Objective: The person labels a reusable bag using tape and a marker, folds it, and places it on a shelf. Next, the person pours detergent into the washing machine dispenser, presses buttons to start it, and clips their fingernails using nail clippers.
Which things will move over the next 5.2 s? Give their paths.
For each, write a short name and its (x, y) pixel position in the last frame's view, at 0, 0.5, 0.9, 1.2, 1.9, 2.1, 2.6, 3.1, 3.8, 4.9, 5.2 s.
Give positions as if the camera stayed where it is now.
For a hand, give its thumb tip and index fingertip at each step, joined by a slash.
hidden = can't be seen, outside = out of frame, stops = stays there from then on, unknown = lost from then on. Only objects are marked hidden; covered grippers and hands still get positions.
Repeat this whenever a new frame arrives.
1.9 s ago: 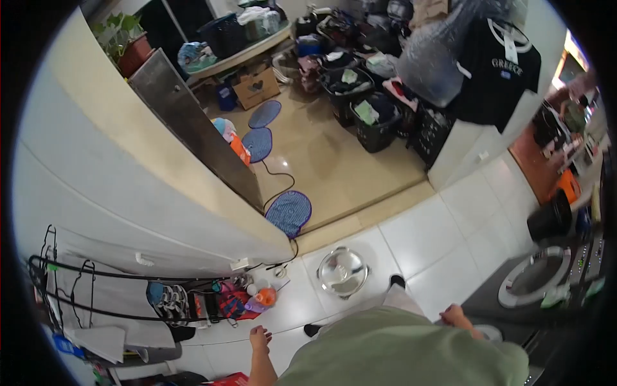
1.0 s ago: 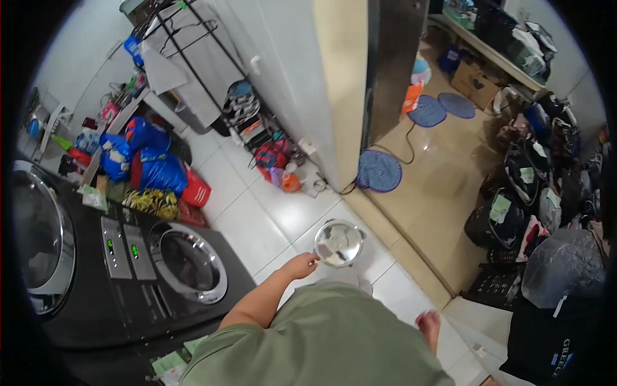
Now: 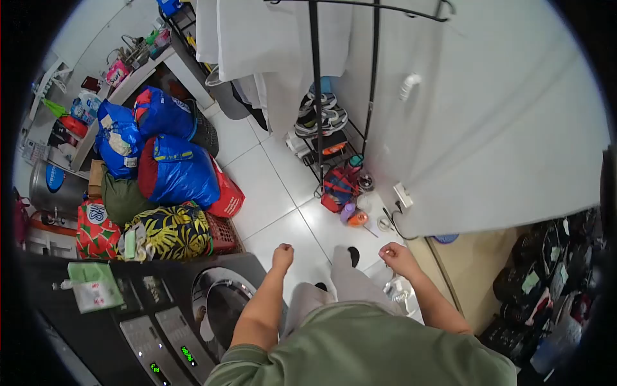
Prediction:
black clothes hanger: hidden (319, 187) (326, 186) (341, 184) (61, 81) hidden hidden hidden hidden hidden hidden
black clothes hanger: (366, 6) (366, 6) (366, 6) (366, 6) outside outside outside hidden hidden hidden hidden
left hand: (292, 247)/(290, 247) (322, 191)/(313, 189) (314, 205)/(313, 205) (269, 180)/(272, 176) unknown
right hand: (381, 255)/(382, 253) (396, 275)/(400, 274) (390, 292)/(394, 292) (398, 266)/(401, 266) (436, 14)/(440, 6) outside unknown

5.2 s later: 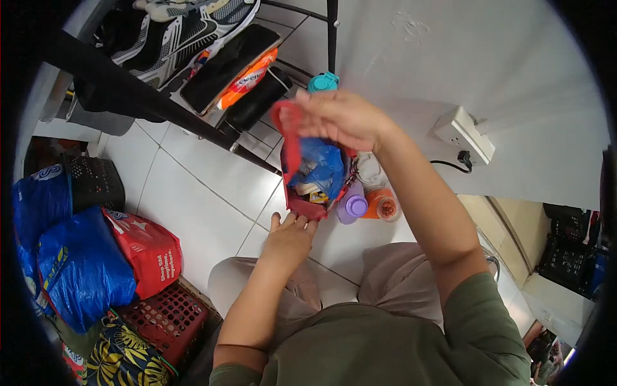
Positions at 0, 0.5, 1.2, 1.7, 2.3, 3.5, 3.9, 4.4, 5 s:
red tote bag: (316, 172) (311, 165) (297, 154) (309, 169) (311, 167) (313, 169) (313, 165) (313, 166) (307, 166)
small blue plastic bag: (320, 164) (300, 158) (306, 190) (341, 261) (347, 237) stops
pink bottle with coiled hair tie: hidden (310, 134) (310, 134) (310, 134) (310, 134) (310, 134) (310, 134) (309, 135) (326, 148)
left hand: (305, 240)/(310, 219) (284, 197)/(284, 186) (265, 181)/(261, 163) (297, 216)/(304, 189) (295, 240)/(298, 217) (298, 241)/(285, 232) (305, 214)/(301, 208) (308, 189)/(302, 180) (299, 194)/(293, 182)
right hand: (301, 131)/(308, 139) (316, 173)/(304, 163) (335, 202)/(322, 188) (348, 270)/(346, 267) (307, 182)/(306, 175) (306, 159)/(306, 152) (317, 167)/(321, 146) (312, 152)/(308, 141) (337, 173)/(324, 154)

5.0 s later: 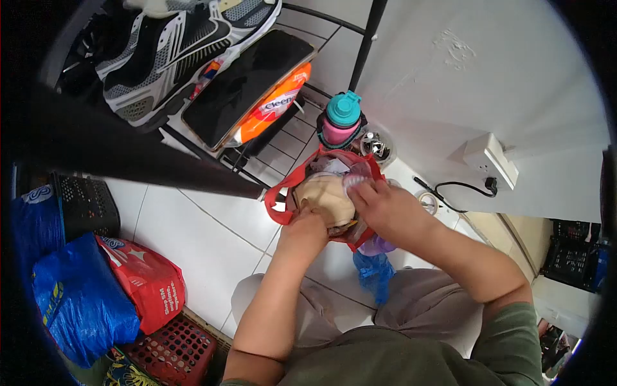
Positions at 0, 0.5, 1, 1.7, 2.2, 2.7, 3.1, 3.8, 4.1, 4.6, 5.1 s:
red tote bag: (328, 198) (332, 195) (333, 205) (327, 202) (326, 195) (318, 192) (311, 191) (306, 189) (308, 185) (306, 187) (305, 194)
pink bottle with coiled hair tie: (357, 181) (388, 261) (397, 267) (403, 262) (404, 267) (414, 271) (431, 267) (443, 276) (444, 273) (451, 279) (459, 280)
left hand: (322, 230)/(313, 216) (341, 167)/(322, 166) (353, 173)/(343, 176) (326, 174)/(322, 173) (340, 164)/(336, 163) (332, 165)/(328, 164) (329, 168)/(326, 167) (327, 167)/(323, 166) (334, 165)/(330, 164) (332, 165)/(328, 165) (330, 161)/(327, 161)
right hand: (370, 210)/(355, 190) (421, 291)/(409, 261) (427, 293)/(419, 264) (432, 290)/(426, 259) (430, 295)/(425, 264) (438, 299)/(435, 268) (451, 296)/(452, 265) (457, 301)/(462, 273) (457, 296)/(461, 272) (461, 305)/(468, 277) (463, 300)/(475, 276)

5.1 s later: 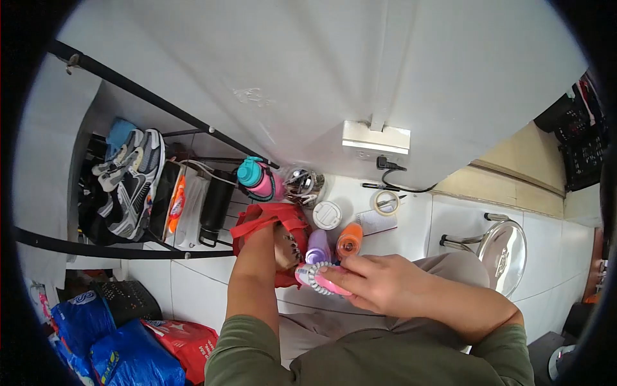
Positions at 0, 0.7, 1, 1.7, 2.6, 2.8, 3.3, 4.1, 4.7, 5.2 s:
pink bottle with coiled hair tie: (321, 278) (319, 270) (326, 246) (267, 216) (276, 211) stops
nail clippers with red keychain charm: hidden hidden hidden (214, 265) (258, 276) (276, 269) (282, 255) (261, 259) (344, 277) (430, 249)
left hand: (277, 208)/(276, 209) (288, 209)/(286, 209) (283, 206)/(283, 206) (207, 269)/(210, 256) (257, 281)/(246, 263) (285, 274)/(290, 265) (293, 266)/(296, 262) (269, 265)/(265, 257) (348, 286)/(363, 274) (436, 260)/(450, 250)
right hand: (350, 295)/(325, 272) (342, 294)/(317, 268) (344, 270)/(325, 242) (257, 225)/(248, 214) (258, 281)/(254, 266) (267, 271)/(266, 259) (280, 261)/(288, 255) (263, 273)/(262, 256) (413, 195)/(387, 224) (463, 190)/(439, 222)

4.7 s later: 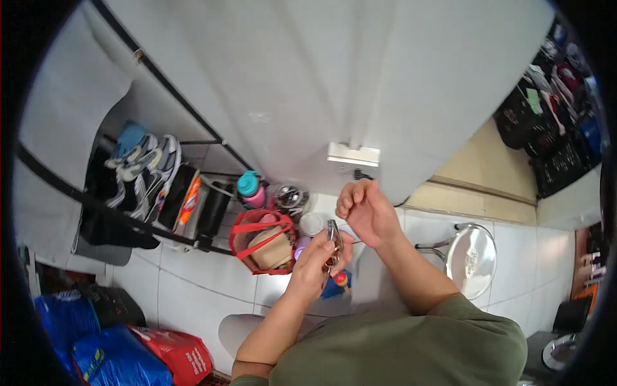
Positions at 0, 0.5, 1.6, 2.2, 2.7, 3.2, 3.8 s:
nail clippers with red keychain charm: (334, 239) (392, 217) (394, 217) (395, 216) (394, 219) stops
left hand: (337, 244)/(347, 239) (396, 224)/(407, 219) (396, 223)/(406, 219) (398, 224)/(407, 221) (397, 226)/(405, 222) (392, 229)/(403, 226) (392, 229)/(401, 229)
right hand: (377, 181)/(361, 201) (412, 178)/(396, 199) (409, 183)/(397, 204) (411, 183)/(398, 205) (409, 184)/(401, 206) (407, 187)/(399, 211) (407, 188)/(399, 214)

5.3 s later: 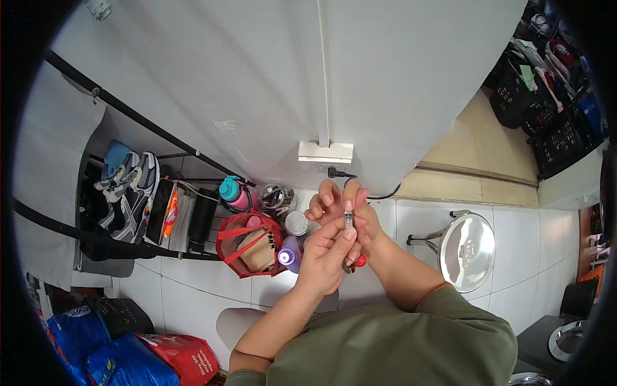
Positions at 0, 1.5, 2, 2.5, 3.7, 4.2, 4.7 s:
nail clippers with red keychain charm: (349, 222) (341, 221) (345, 222) (351, 225) (340, 236) (338, 233) (342, 235)
left hand: (350, 232)/(362, 223) (347, 230)/(358, 221) (348, 231)/(360, 223) (353, 235)/(365, 224) (340, 245)/(354, 237) (338, 241)/(350, 235) (342, 244)/(354, 237)
right hand: (366, 194)/(348, 210) (360, 203)/(341, 208) (362, 210)/(346, 210) (374, 199)/(351, 212) (371, 180)/(363, 200) (367, 185)/(359, 203) (365, 203)/(361, 203)

